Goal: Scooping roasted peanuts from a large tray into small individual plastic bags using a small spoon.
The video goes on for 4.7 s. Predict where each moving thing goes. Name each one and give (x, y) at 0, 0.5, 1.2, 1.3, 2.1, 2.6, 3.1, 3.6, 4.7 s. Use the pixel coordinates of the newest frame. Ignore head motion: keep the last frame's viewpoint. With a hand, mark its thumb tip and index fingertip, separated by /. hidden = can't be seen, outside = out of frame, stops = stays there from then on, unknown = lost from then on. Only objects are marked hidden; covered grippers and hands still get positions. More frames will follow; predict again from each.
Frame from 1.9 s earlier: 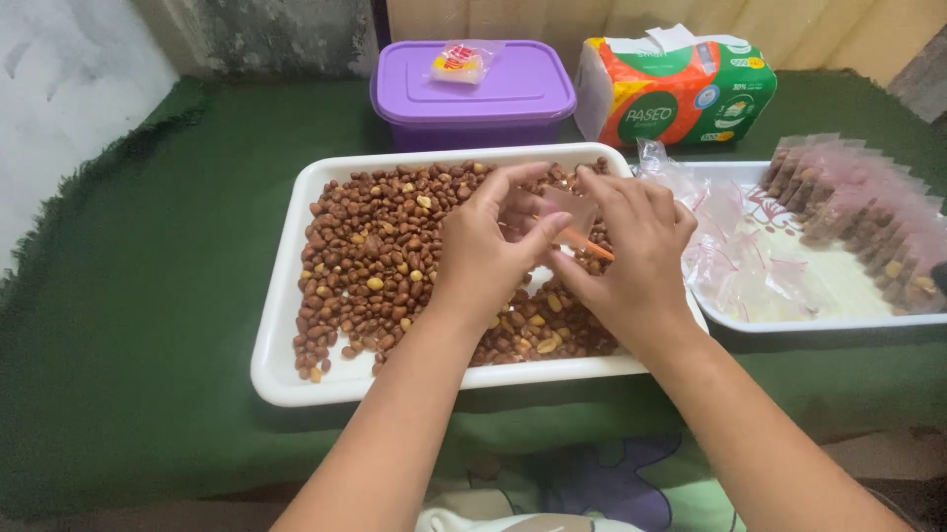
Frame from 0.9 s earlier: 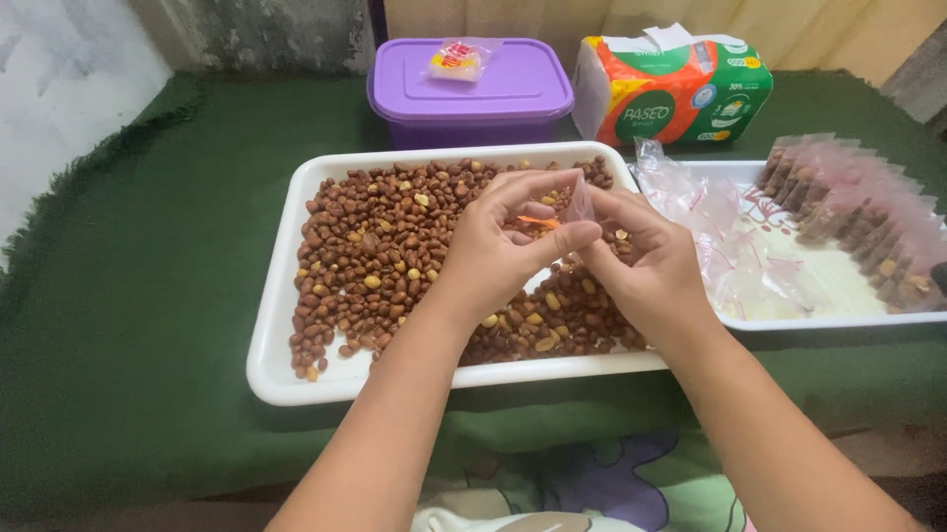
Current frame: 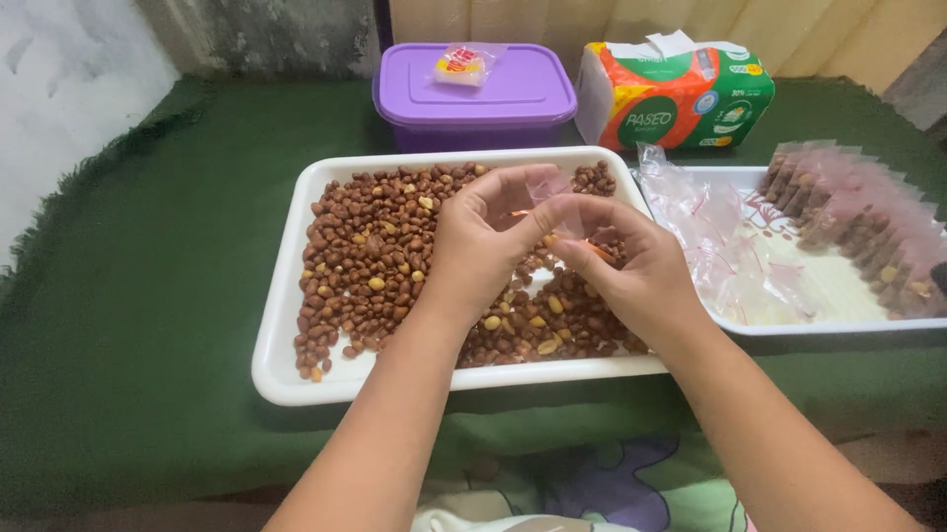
small orange plastic spoon: (570, 244) (565, 233) (561, 229) (565, 230) (584, 243) (583, 243) (579, 241) (577, 237) (561, 225)
small clear plastic bag: (552, 198) (542, 192) (535, 207) (537, 208) (537, 209) (539, 209) (540, 209) (539, 208) (517, 197)
left hand: (582, 205)/(559, 172) (576, 196)/(549, 165) (573, 214)/(557, 185) (571, 217)/(558, 187) (567, 209)/(549, 187) (564, 215)/(553, 189) (569, 212)/(552, 188) (568, 213)/(552, 187) (545, 203)/(529, 167)
right hand: (547, 248)/(555, 204) (569, 220)/(560, 195) (580, 223)/(570, 193) (580, 224)/(569, 194) (632, 254)/(637, 256) (618, 249)/(622, 276) (606, 264)/(608, 259) (609, 246)/(612, 224) (592, 239)/(599, 244)

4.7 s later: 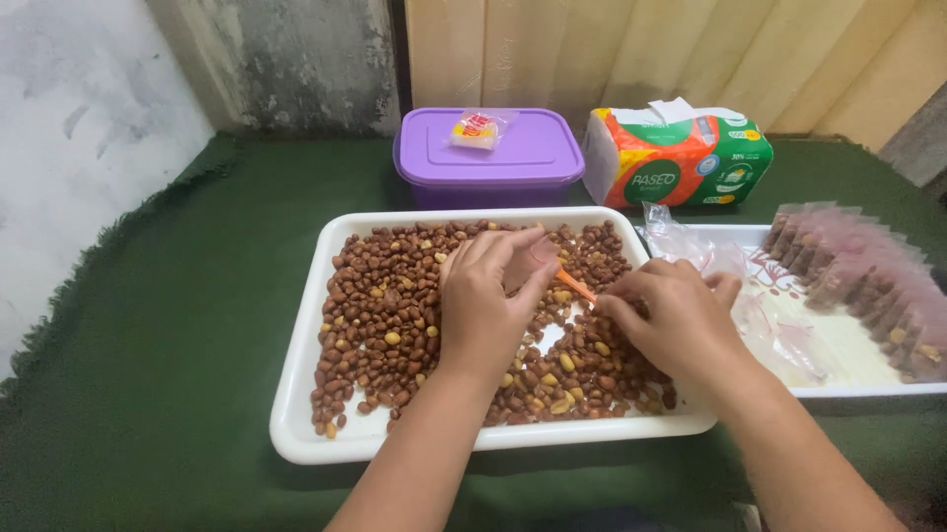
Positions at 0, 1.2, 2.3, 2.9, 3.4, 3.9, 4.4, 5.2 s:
small orange plastic spoon: (573, 282) (567, 257) (560, 234) (548, 235) (543, 234) (566, 231) (539, 287) (564, 239)
small clear plastic bag: (531, 260) (466, 234) (494, 252) (490, 250) (491, 249) (478, 243) (475, 241) (487, 244)
left hand: (558, 267)/(542, 232) (493, 239)/(470, 208) (519, 263)/(499, 233) (514, 257)/(495, 234) (517, 256)/(492, 228) (503, 247)/(483, 227) (499, 237)/(477, 217) (510, 254)/(490, 226)
right hand: (603, 298)/(609, 301) (621, 254)/(610, 259) (612, 244)/(602, 240) (599, 242)/(588, 238) (595, 239)/(585, 234) (615, 236)/(607, 235) (593, 278)/(574, 280) (611, 244)/(602, 244)

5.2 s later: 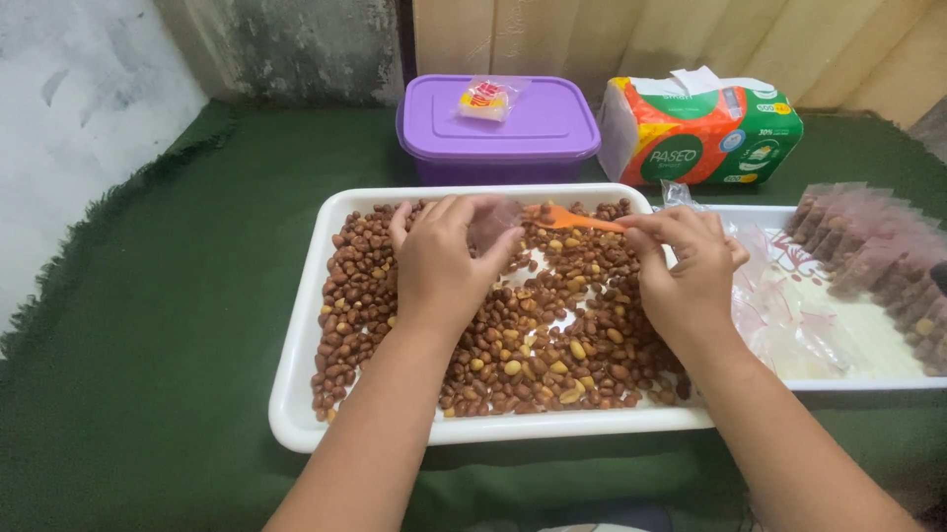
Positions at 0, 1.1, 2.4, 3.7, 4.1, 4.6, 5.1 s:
small orange plastic spoon: (579, 220) (570, 205) (536, 278) (589, 210) (599, 214) (601, 223) (596, 234)
left hand: (520, 236)/(500, 205) (528, 238)/(506, 214) (509, 220)/(482, 194) (529, 243)/(505, 216) (519, 236)/(497, 212) (510, 227)/(490, 211) (511, 227)/(491, 211)
right hand: (629, 226)/(619, 227) (643, 212)/(617, 215) (579, 268)/(568, 272) (651, 221)/(631, 217) (669, 231)/(639, 223) (668, 240)/(636, 233) (667, 237)/(649, 242)

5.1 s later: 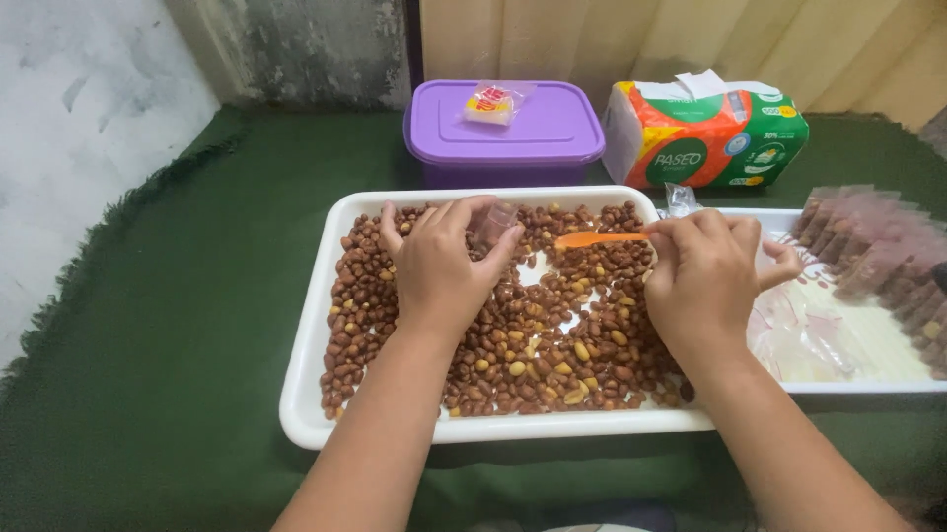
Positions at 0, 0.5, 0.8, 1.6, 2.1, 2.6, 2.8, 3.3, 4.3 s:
small orange plastic spoon: (601, 238) (586, 250) (593, 244) (582, 221) (567, 220) (580, 210) (596, 220) (563, 250) (576, 201)
left hand: (517, 230)/(497, 214) (518, 229)/(497, 208) (519, 228)/(494, 209) (521, 236)/(496, 208) (535, 241)/(509, 213) (531, 246)/(511, 219) (519, 230)/(507, 225) (516, 220)/(499, 197) (529, 234)/(510, 211)
right hand: (672, 241)/(654, 246) (647, 252)/(627, 251) (655, 250)/(633, 249) (632, 233)/(633, 237) (619, 229)/(620, 229) (654, 222)/(626, 219) (653, 235)/(634, 235) (609, 261)/(599, 268) (634, 217)/(621, 216)

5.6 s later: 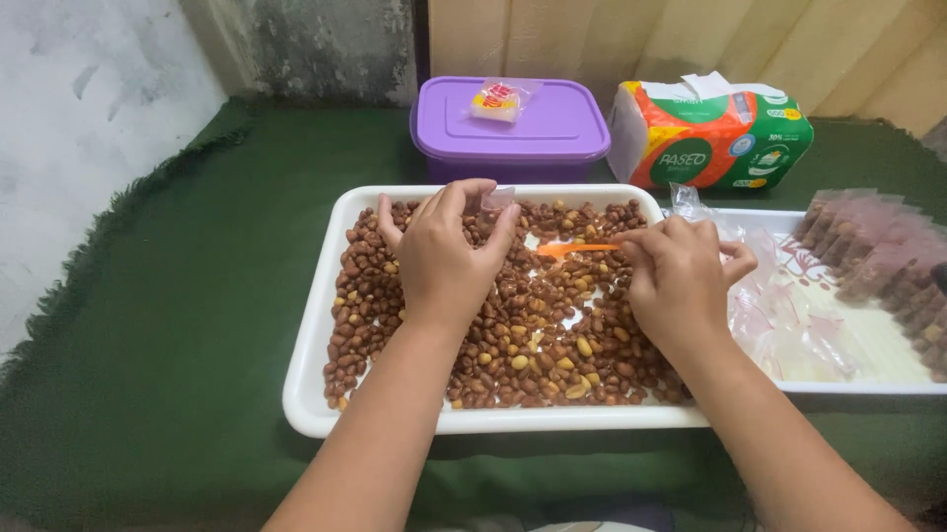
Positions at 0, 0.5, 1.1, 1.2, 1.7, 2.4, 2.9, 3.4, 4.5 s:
small orange plastic spoon: (574, 248) (557, 253) (577, 203) (571, 201) (576, 202) (573, 256) (638, 271) hidden (593, 258)
small clear plastic bag: (491, 210) (491, 210) (504, 223) (507, 225) (502, 224) (561, 262) (571, 263) (586, 253) (527, 228)
left hand: (517, 209)/(495, 186) (514, 209)/(493, 188) (528, 229)/(506, 207) (529, 230)/(514, 216) (525, 233)/(505, 212) (589, 295)/(590, 222) (589, 289)/(578, 257) (607, 272)/(597, 258) (534, 250)/(521, 261)
right hand: (629, 242)/(624, 246) (604, 265)/(603, 261) (633, 222)/(629, 220) (638, 217)/(620, 221) (641, 219)/(621, 217) (571, 274)/(566, 253) (594, 252)/(591, 258) (621, 238)/(614, 247) (666, 223)/(652, 220)

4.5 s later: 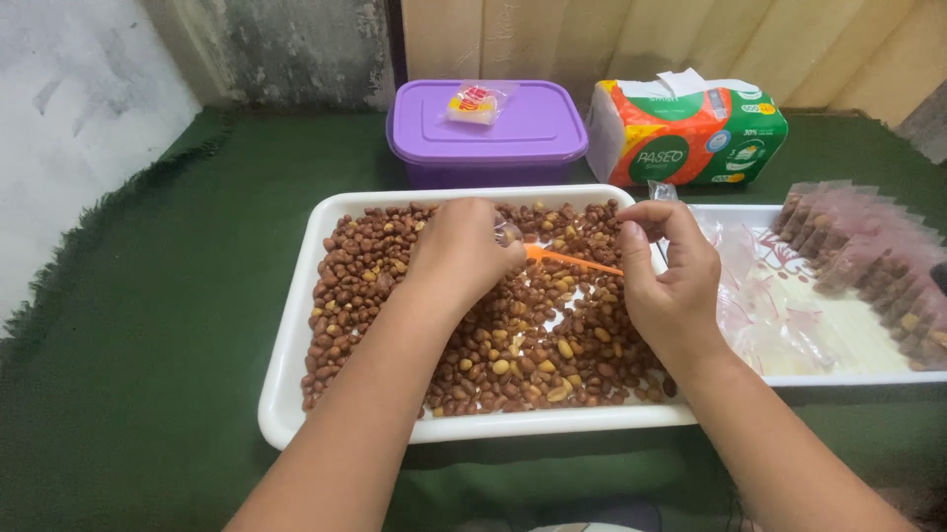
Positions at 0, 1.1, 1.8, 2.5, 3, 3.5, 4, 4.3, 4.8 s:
small orange plastic spoon: (568, 259) (564, 259) (565, 258) (591, 265) (595, 266) (599, 267) (591, 265) (587, 264) hidden
small clear plastic bag: (503, 231) (509, 227) (507, 227) (571, 229) (571, 241) (569, 252) (569, 257) (570, 224) (577, 224)
left hand: (511, 252)/(499, 263) (508, 242)/(501, 260) (513, 237)/(502, 254) (599, 235)/(575, 225) (590, 271)/(582, 238) (593, 285)/(577, 248) (594, 278)/(582, 255) (573, 240)/(567, 229) (582, 251)/(569, 215)
right hand: (639, 222)/(625, 219) (633, 226)/(617, 222) (632, 226)/(616, 223) (605, 233)/(595, 235) (604, 231)/(608, 228) (600, 231)/(597, 237) (590, 236)/(587, 237) (589, 239)/(589, 224) (587, 248)/(578, 240)

